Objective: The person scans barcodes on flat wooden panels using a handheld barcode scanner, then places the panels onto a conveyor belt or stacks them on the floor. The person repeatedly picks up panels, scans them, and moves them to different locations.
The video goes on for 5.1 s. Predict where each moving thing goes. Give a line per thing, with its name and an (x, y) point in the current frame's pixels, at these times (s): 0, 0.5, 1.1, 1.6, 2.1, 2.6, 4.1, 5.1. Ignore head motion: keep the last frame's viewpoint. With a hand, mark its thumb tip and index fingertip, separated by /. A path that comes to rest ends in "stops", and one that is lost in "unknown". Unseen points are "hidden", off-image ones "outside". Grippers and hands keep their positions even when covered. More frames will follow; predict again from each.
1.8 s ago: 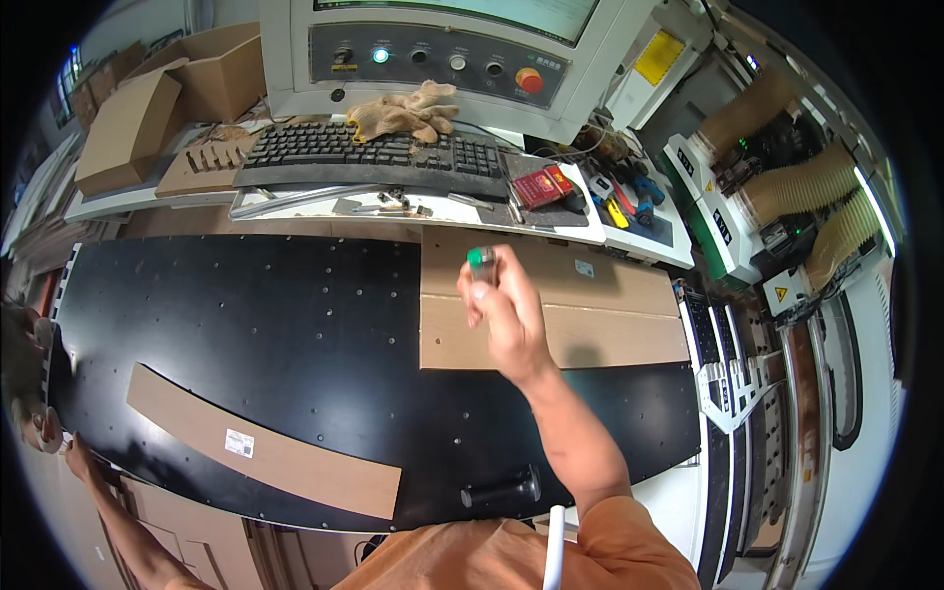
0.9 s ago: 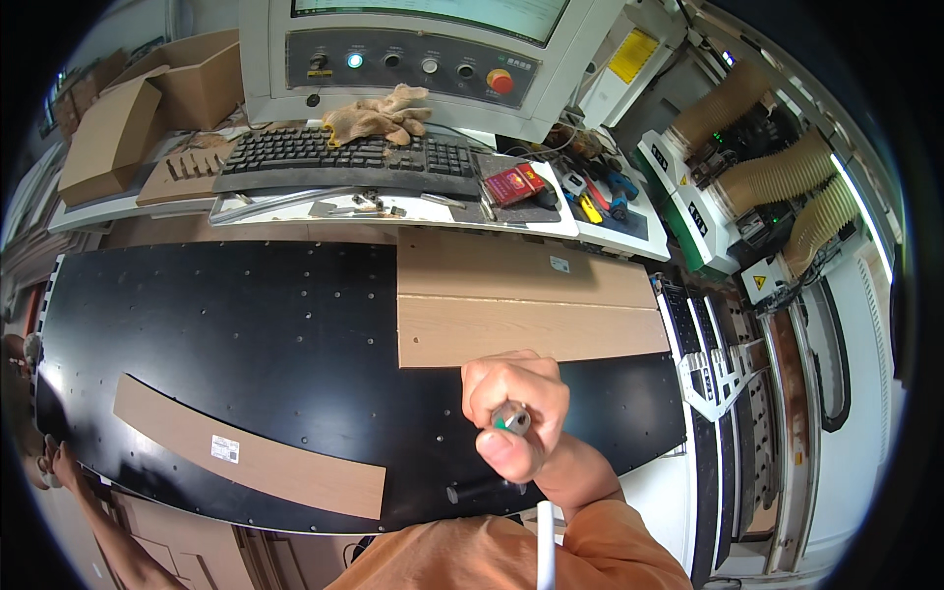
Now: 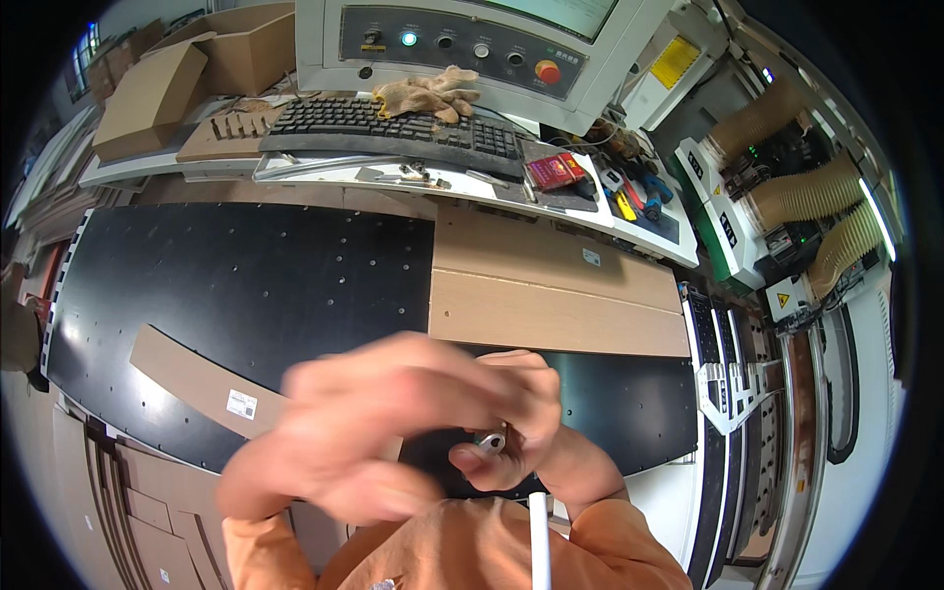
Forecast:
green-topped cigarette lighter: (491, 441) (520, 474) (556, 513) (561, 500) (551, 357) (539, 274) (570, 197) (570, 197)
black handheld barcode scanner: (501, 467) (501, 467) (501, 467) (501, 467) (501, 467) (501, 467) (360, 492) (505, 442)
narrow wooden strip with label: (236, 401) (236, 401) (236, 401) (236, 401) (236, 401) (236, 401) (236, 401) (603, 365)
wide grooved wooden panel: (561, 288) (561, 288) (561, 288) (561, 288) (561, 288) (561, 288) (562, 357) (558, 424)
left hand: (440, 446)/(447, 417) (574, 486)/(568, 470) (568, 510)/(592, 508) (569, 493)/(600, 487) (577, 484)/(601, 486) (460, 355)/(474, 353) (364, 487)/(361, 486) (506, 446)/(496, 432)
right hand: (447, 442)/(470, 421) (485, 519)/(481, 461) (506, 542)/(503, 482) (517, 524)/(513, 467) (507, 512)/(511, 460) (514, 297)/(545, 276) (564, 370)/(576, 354) (592, 347)/(581, 345)

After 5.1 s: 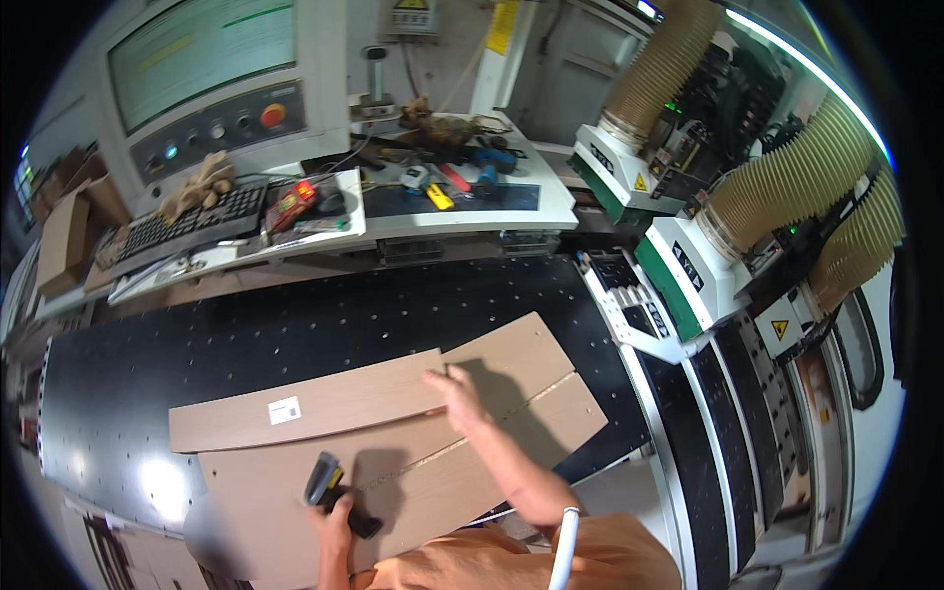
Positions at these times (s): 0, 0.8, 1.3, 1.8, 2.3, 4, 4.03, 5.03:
black handheld barcode scanner: (333, 493) (212, 512) (235, 516) outside outside outside outside hidden
narrow wooden strip with label: (307, 406) (478, 264) (504, 257) (495, 258) hidden hidden hidden hidden
wide grooved wooden panel: (406, 465) (344, 461) (362, 462) (360, 478) (333, 496) hidden hidden outside
left hand: (348, 496)/(341, 483) (222, 520)/(222, 523) (241, 517)/(238, 516) outside outside outside outside unknown
right hand: (427, 370)/(423, 370) (476, 287)/(487, 281) (493, 270)/(498, 266) (502, 267)/(503, 262) (517, 354)/(526, 343) unknown

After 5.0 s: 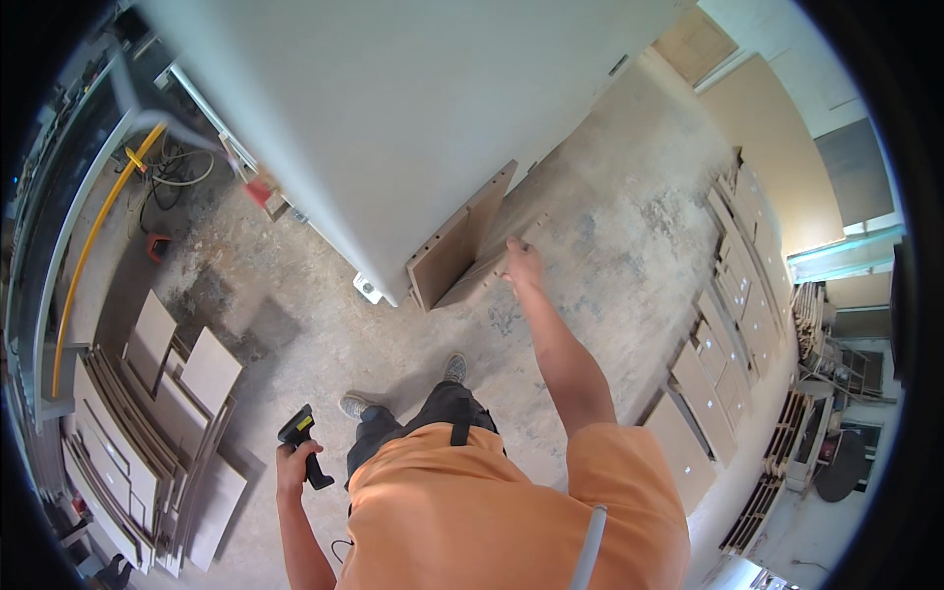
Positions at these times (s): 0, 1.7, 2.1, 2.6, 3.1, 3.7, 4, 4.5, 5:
black handheld barcode scanner: (302, 441) (163, 480) (139, 463) (137, 458) (216, 550) outside outside outside outside
L-shaped wooden panel: hidden (120, 533) (120, 533) (120, 533) (120, 533) (120, 533) (123, 536) (154, 538) outside
left hand: (312, 444)/(315, 449) (160, 476)/(169, 476) (139, 461)/(147, 465) (140, 459)/(146, 462) (210, 545)/(221, 548) outside outside outside outside
right hand: (512, 244)/(515, 247) (197, 342)/(201, 344) (197, 351)/(201, 350) (175, 387)/(180, 382) (152, 448)/(157, 449) (138, 542)/(148, 541) (141, 538)/(147, 541) (156, 520)/(157, 519) (157, 541)/(163, 542)

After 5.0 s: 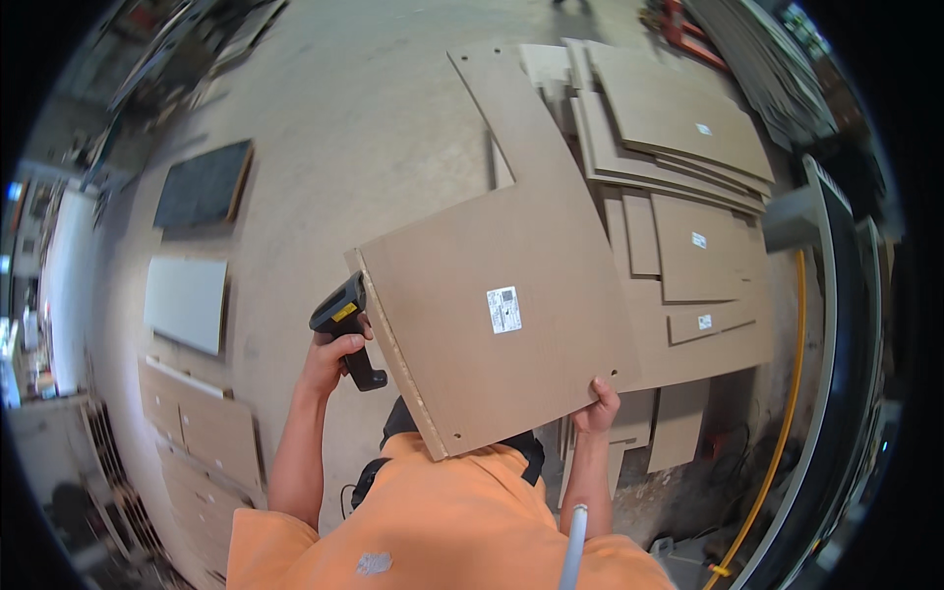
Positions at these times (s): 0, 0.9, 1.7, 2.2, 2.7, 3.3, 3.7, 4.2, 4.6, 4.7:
black handheld barcode scanner: (347, 324) (234, 572) outside outside outside outside outside stops
L-shaped wooden panel: (499, 302) (215, 519) (225, 585) outside outside outside outside outside outside outside
left hand: (360, 340)/(366, 323) (240, 575)/(237, 564) outside outside outside outside stops
right hand: (597, 380)/(587, 352) (256, 473)/(251, 453) (203, 543)/(207, 538) (226, 567)/(231, 563) outside outside outside outside outside outside

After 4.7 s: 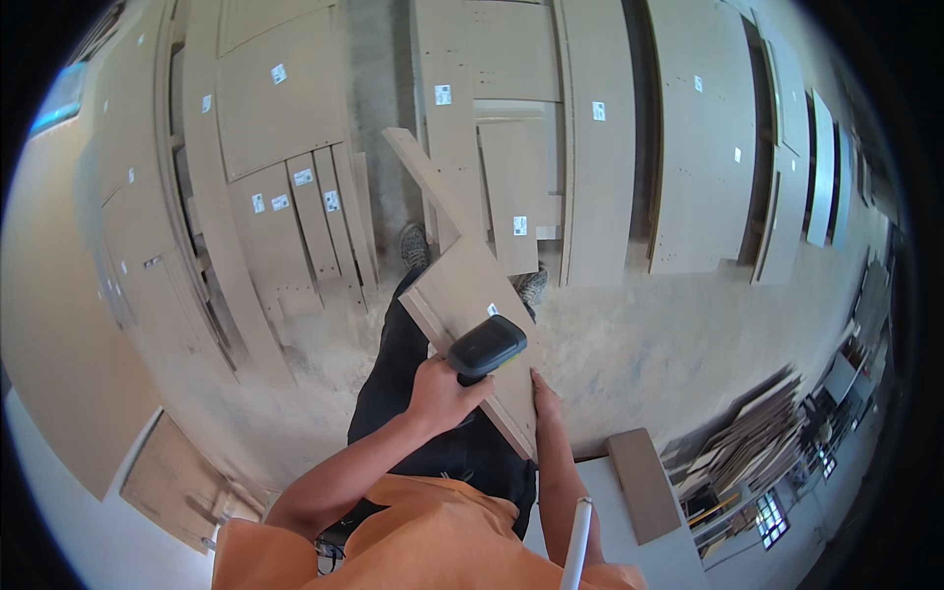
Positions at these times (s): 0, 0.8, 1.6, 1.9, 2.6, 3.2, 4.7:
black handheld barcode scanner: (482, 354) (492, 318) (424, 290) (437, 346) (690, 477) (689, 508) (749, 476)
L-shaped wooden panel: (472, 307) (491, 275) (484, 244) (484, 244) hidden hidden hidden
left hand: (489, 381)/(481, 368) (498, 338)/(490, 324) (428, 305)/(416, 296) (437, 365)/(419, 347) (681, 484)/(681, 474) (690, 509)/(691, 500) (747, 480)/(747, 475)
right hand: (534, 370)/(526, 380) (519, 339)/(506, 357) (444, 347)/(448, 348) (499, 402)/(494, 400) (596, 485)/(592, 482) (627, 483)/(627, 480) (697, 486)/(698, 486)

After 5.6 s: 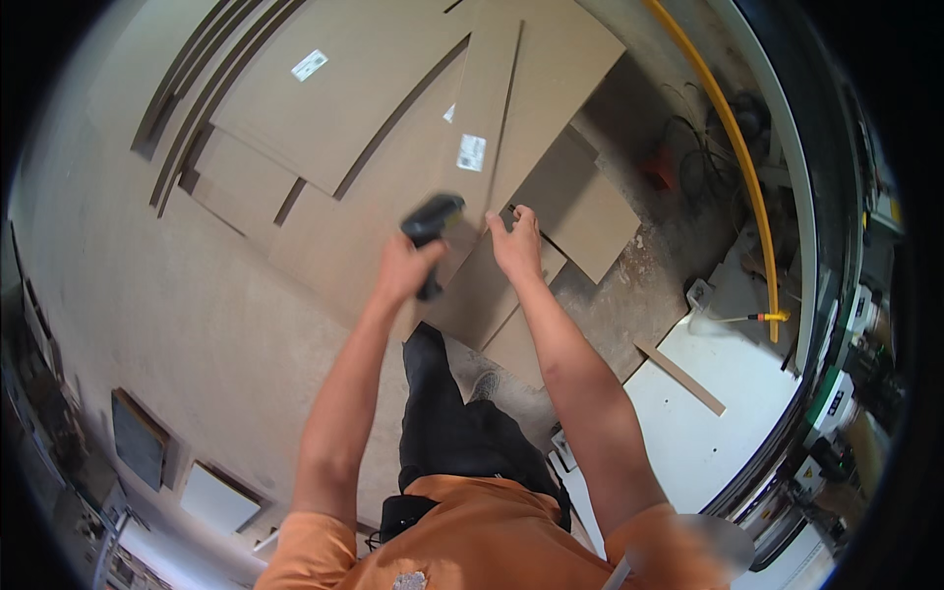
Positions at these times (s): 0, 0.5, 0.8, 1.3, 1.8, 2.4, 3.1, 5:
black handheld barcode scanner: (429, 233) (556, 365) (693, 453) (750, 460) (779, 340) (791, 190) (785, 151) (766, 133)
short narrow wooden strip with label: (479, 125) (646, 271) (756, 419) (790, 431) (829, 298) (811, 148) (796, 107) (767, 82)
yellow air blow gun: (771, 317) (771, 317) (771, 317) (771, 317) (771, 317) (746, 307) (794, 387) (788, 374)
left hand: (442, 249)/(436, 245) (549, 393)/(542, 383) (679, 480)/(690, 455) (739, 481)/(744, 468) (781, 350)/(773, 347) (797, 195)/(785, 190) (792, 153)/(779, 155) (771, 132)/(761, 131)
right hand: (493, 218)/(516, 212) (632, 303)/(631, 311) (716, 422)/(714, 415) (750, 438)/(745, 435) (780, 321)/(774, 316) (727, 300)/(726, 302) (780, 389)/(774, 384) (781, 370)/(774, 362)

